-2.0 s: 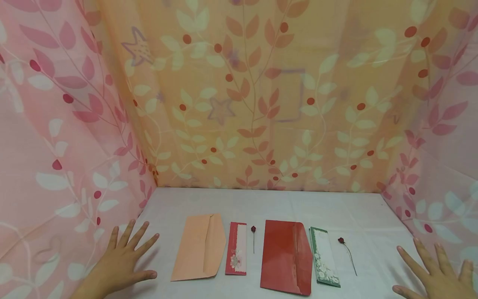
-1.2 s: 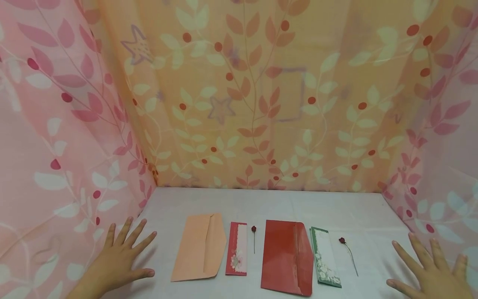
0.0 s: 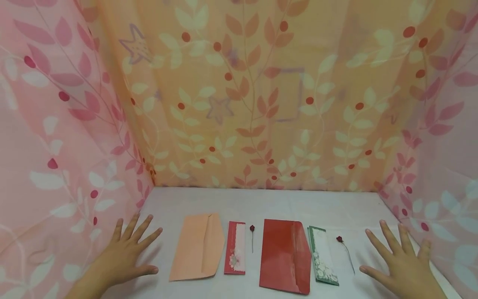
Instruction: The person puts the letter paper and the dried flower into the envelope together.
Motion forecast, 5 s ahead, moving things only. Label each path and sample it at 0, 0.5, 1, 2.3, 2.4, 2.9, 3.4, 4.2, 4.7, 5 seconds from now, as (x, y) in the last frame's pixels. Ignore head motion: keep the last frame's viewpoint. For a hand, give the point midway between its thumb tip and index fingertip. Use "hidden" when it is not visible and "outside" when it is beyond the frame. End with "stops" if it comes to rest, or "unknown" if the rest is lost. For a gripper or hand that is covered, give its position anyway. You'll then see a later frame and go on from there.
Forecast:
left hand: (158, 251) (165, 246) (174, 245) (197, 243) (198, 243) (202, 241) (205, 242) (202, 249) (202, 253) (203, 254)
right hand: (365, 251) (352, 249) (336, 246) (297, 239) (293, 239) (271, 240) (247, 244) (222, 241) (214, 245) (212, 249)

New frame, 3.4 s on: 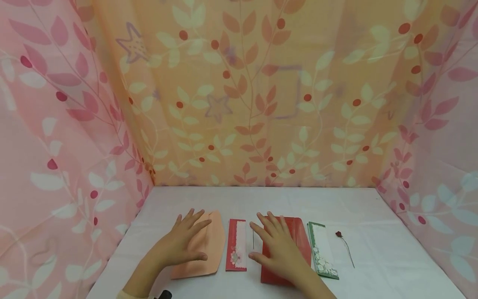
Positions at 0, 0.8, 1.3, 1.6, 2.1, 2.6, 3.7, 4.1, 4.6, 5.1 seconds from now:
left hand: (207, 240) (204, 247) (203, 251) (204, 252) (204, 256) (201, 254) (196, 254) stops
right hand: (248, 241) (223, 239) (215, 243) (213, 247) (212, 252) (212, 252) (213, 253) (227, 250) (237, 246) (238, 255)

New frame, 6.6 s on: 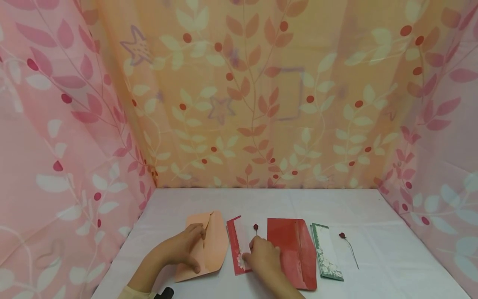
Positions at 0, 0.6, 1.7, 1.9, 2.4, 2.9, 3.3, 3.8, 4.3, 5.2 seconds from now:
red-bordered folded letter paper: (240, 245) (243, 247) (230, 240) (227, 238) (221, 239) (216, 240) (215, 240) (213, 240) (210, 241) (207, 243)
right hand: (245, 256) (248, 249) (235, 243) (233, 242) (227, 243) (221, 245) (221, 242) (219, 239) (213, 237) (205, 238)

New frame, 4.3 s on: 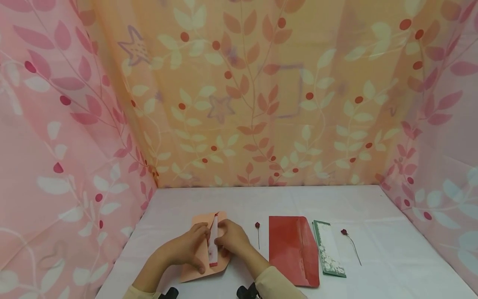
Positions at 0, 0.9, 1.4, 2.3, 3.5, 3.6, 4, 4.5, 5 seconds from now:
right hand: (215, 236) (207, 237) (206, 239) (210, 241) (225, 250) (225, 250) (237, 241) (250, 234) (256, 236)

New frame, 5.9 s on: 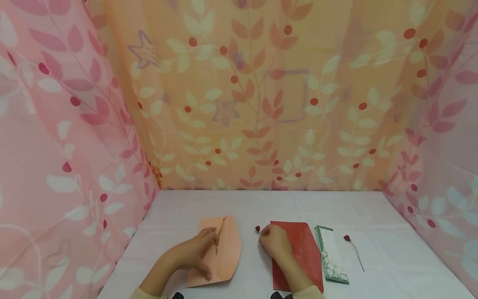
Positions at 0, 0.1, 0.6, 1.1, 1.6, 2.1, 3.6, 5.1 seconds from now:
dried red rose with short stem: (260, 233) (261, 234) (254, 232) (246, 234) (236, 236) (230, 241) hidden hidden
right hand: (262, 239) (261, 238) (254, 235) (246, 238) (235, 242) (228, 245) (215, 251) (221, 251)

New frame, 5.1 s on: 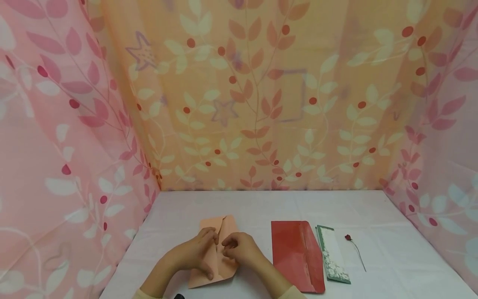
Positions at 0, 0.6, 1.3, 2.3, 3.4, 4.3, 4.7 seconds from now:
left hand: (213, 263) (216, 264) (219, 252) (258, 261) (302, 262) (306, 262) (301, 259)
right hand: (222, 252) (229, 252) (248, 255) (295, 256) (314, 256) (313, 263) (313, 264)

